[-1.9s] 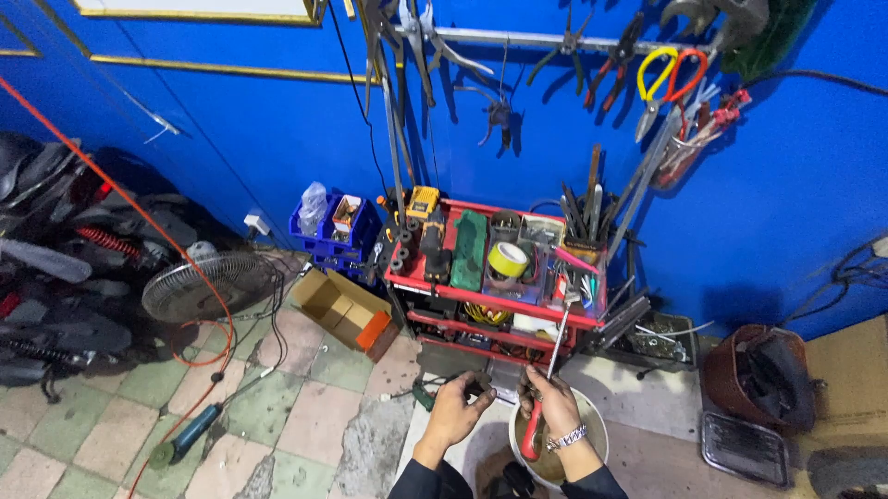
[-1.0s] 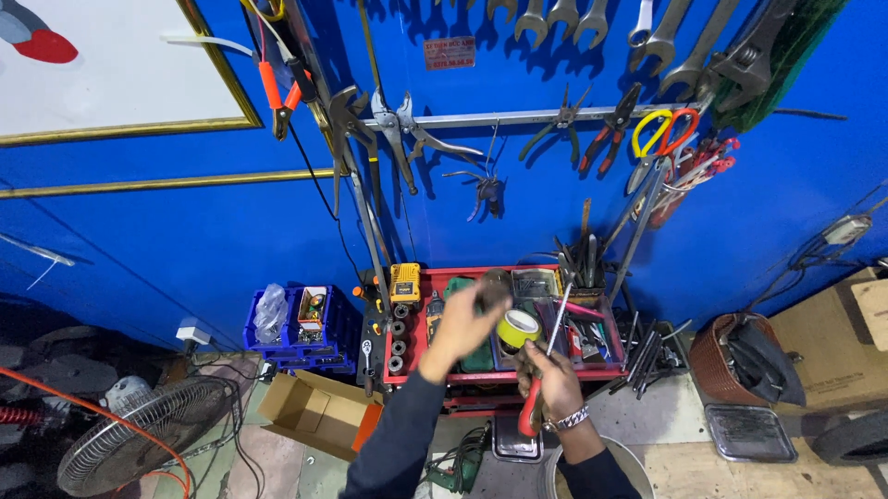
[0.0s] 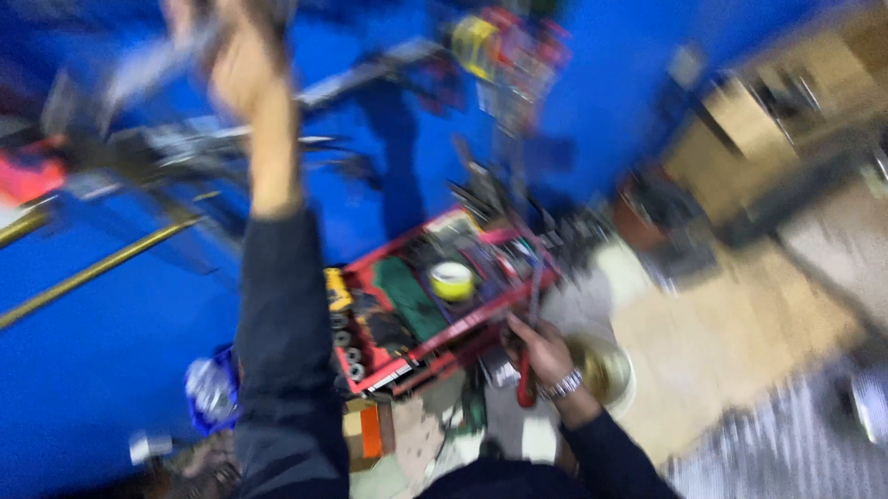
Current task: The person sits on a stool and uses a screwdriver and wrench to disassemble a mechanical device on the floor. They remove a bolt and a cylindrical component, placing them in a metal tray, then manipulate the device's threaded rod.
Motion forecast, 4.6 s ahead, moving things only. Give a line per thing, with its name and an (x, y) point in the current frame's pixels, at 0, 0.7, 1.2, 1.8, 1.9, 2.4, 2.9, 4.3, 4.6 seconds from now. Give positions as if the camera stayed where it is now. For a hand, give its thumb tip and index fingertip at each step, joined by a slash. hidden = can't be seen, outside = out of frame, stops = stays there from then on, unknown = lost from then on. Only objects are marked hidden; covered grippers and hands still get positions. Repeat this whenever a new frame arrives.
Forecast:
red-handled screwdriver: (530, 344) outside outside outside outside outside outside outside outside
silver combination wrench: (160, 62) (879, 467) outside outside outside outside outside outside outside
left hand: (249, 8)/(255, 19) (868, 454)/(861, 439) outside outside outside outside outside outside outside
right hand: (510, 315)/(507, 333) outside/(871, 481) outside outside outside outside outside outside outside

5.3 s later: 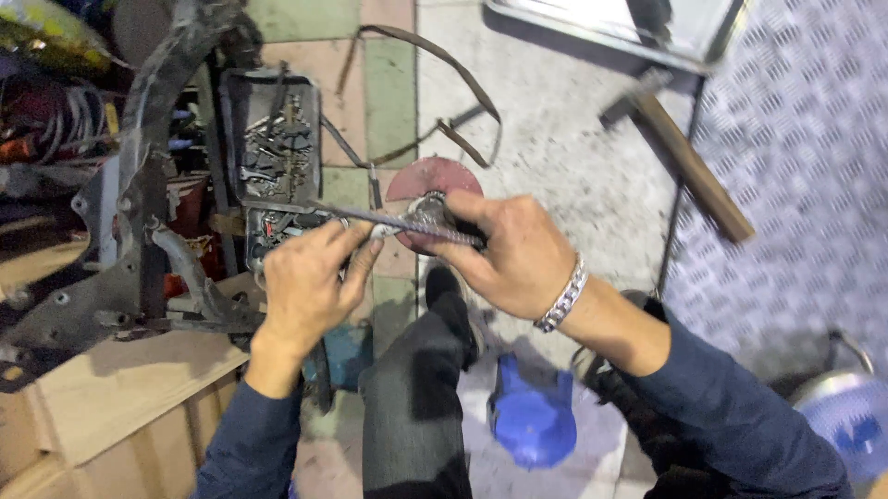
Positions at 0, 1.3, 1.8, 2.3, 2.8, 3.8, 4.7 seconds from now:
red-handled screwdriver: (451, 236) (516, 237) (609, 248) (690, 313) (645, 272) (634, 283) (593, 290)
silver combination wrench: (372, 233) (393, 251) (493, 235) (591, 241) (652, 244) (647, 207) hidden
shock absorber in red spring compressor: (434, 208) (432, 223) (501, 236) (563, 242) (543, 231) (537, 227) (500, 254)
left hand: (382, 242)/(371, 233) (384, 266)/(378, 255) (467, 247)/(477, 240) (637, 266)/(640, 255) (680, 246)/(652, 246) (674, 168)/(664, 188) (544, 201)/(536, 200)
right hand: (419, 239)/(449, 239) (499, 246)/(506, 235) (614, 258)/(624, 264) (672, 313)/(704, 294) (636, 276)/(657, 258) (622, 302)/(630, 302) (552, 343)/(556, 340)

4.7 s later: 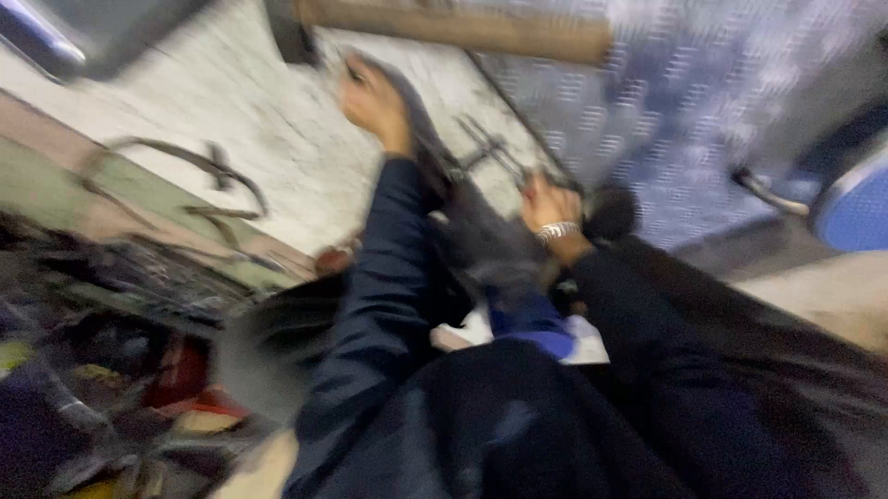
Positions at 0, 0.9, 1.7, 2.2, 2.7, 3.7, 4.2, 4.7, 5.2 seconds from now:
red-handled screwdriver: (524, 187) (519, 170) (491, 163) (492, 163) (491, 163) (486, 154) (498, 174) (503, 162) (492, 138)
silver combination wrench: hidden (389, 258) (456, 264) (455, 263) (410, 203) (400, 128) (424, 214) (419, 191) (500, 249)
shock absorber in red spring compressor: (416, 215) (381, 270) (395, 272) (404, 275) (394, 272) (382, 248) (394, 281) (393, 259) (399, 248)
left hand: (363, 205)/(358, 205) (324, 241)/(351, 249) (455, 282)/(470, 271) (436, 274)/(453, 270) (361, 191)/(380, 178) (333, 78)/(326, 63) (367, 177)/(388, 202) (357, 153)/(378, 176) (551, 239)/(550, 239)
right hand: (506, 289)/(513, 275) (518, 191)/(540, 181) (498, 194)/(498, 158) (496, 191)/(495, 160) (495, 187)/(495, 158) (493, 177)/(496, 140) (495, 192)/(503, 150) (500, 174)/(504, 159) (511, 161)/(535, 160)

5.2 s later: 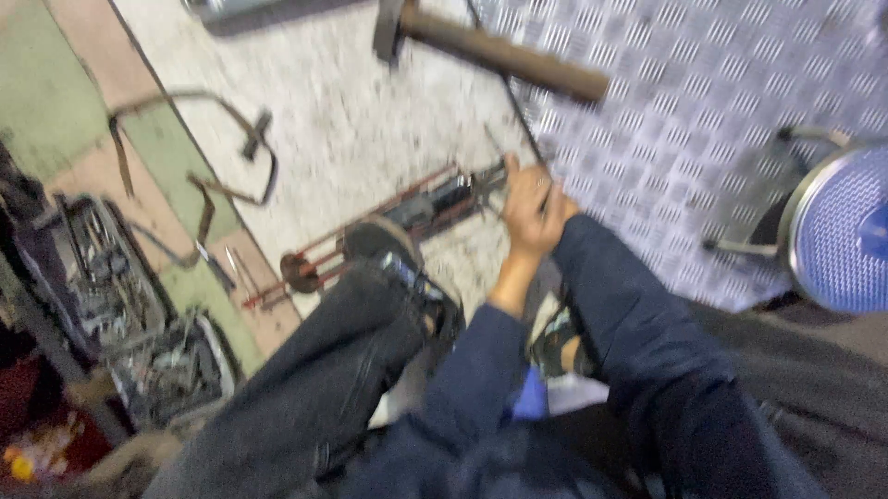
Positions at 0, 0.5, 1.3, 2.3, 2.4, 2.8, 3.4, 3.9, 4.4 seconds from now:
red-handled screwdriver: (505, 155) (516, 177) (508, 158) (511, 164) (514, 166) (537, 229) (490, 229) stops
silver combination wrench: (511, 197) (446, 147) (441, 127) (443, 121) (444, 125) (440, 133) (434, 130) (436, 122) (449, 126)
shock absorber in red spring compressor: (395, 222) (386, 232) (386, 223) (382, 220) (382, 223) (381, 229) (377, 217) (382, 208) (384, 217)
left hand: (564, 176)/(560, 189) (404, 89)/(420, 122) (413, 51)/(420, 73) (421, 45)/(431, 90) (423, 53)/(427, 96) (415, 64)/(418, 104) (410, 61)/(415, 100) (417, 58)/(431, 90) (431, 62)/(444, 78)
right hand: (520, 171)/(534, 200) (506, 149)/(518, 183) (501, 148)/(516, 145) (496, 149)/(512, 150) (498, 153)/(512, 155) (540, 216)/(544, 243) (511, 148)/(518, 184) (500, 167)/(517, 184) (490, 189)/(503, 179)

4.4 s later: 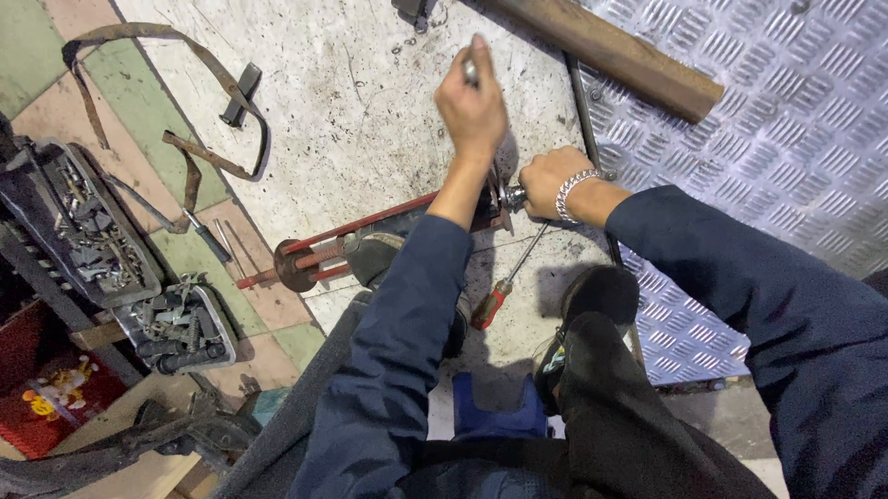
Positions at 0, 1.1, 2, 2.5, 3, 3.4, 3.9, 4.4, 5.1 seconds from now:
red-handled screwdriver: (509, 279) (509, 279) (509, 279) (509, 279) (509, 279) (509, 279) (509, 279) (509, 279) (536, 283)
silver combination wrench: (486, 136) (479, 141) (518, 263) (513, 266) (515, 248) (517, 254) (496, 244) (514, 260) (490, 182)
left hand: (474, 49)/(488, 62) (456, 50)/(474, 77) (548, 294)/(540, 287) (533, 307)/(502, 272) (533, 282)/(518, 265) (538, 291)/(527, 274) (503, 260)/(499, 238) (520, 282)/(524, 275) (490, 149)/(495, 163)
right hand: (524, 204)/(542, 192) (530, 184)/(538, 185) (522, 206)/(523, 173) (520, 201)/(520, 174) (515, 170)/(537, 185) (519, 201)/(529, 184) (521, 199)/(530, 181) (518, 199)/(527, 188) (500, 303)/(510, 287)

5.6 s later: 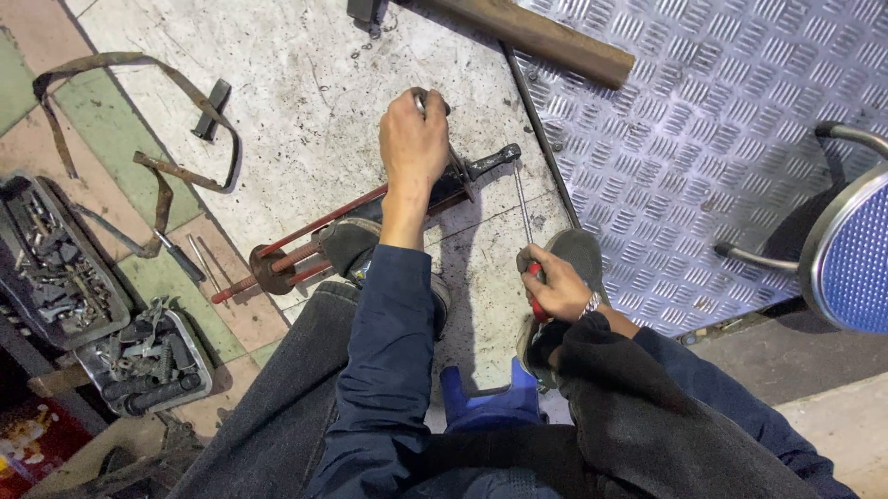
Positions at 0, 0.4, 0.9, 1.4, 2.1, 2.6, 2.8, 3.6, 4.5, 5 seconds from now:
red-handled screwdriver: (530, 247) (537, 251) (577, 255) (590, 294) (628, 157) (576, 290) (565, 273) (548, 215) (532, 224) (548, 238)
silver combination wrench: (447, 141) (448, 146) (451, 143) (452, 157) (453, 176) (463, 165) (468, 160) (420, 120) (424, 112) (425, 124)
left hand: (433, 94)/(441, 122) (443, 98)/(450, 121) (463, 161)/(459, 171) (474, 179)/(457, 177) (448, 199)/(441, 201) (455, 181)/(445, 177) (463, 148)/(460, 147) (396, 22)/(382, 32) (382, 32)/(398, 55) (396, 48)/(398, 50)
right hand: (523, 276)/(525, 256) (535, 270)/(526, 264) (545, 252)/(540, 206) (521, 259)/(511, 239) (487, 88)/(503, 145) (497, 214)/(505, 226) (534, 232)/(526, 200) (532, 243)/(540, 230) (536, 249)/(544, 233) (543, 252)/(553, 234)

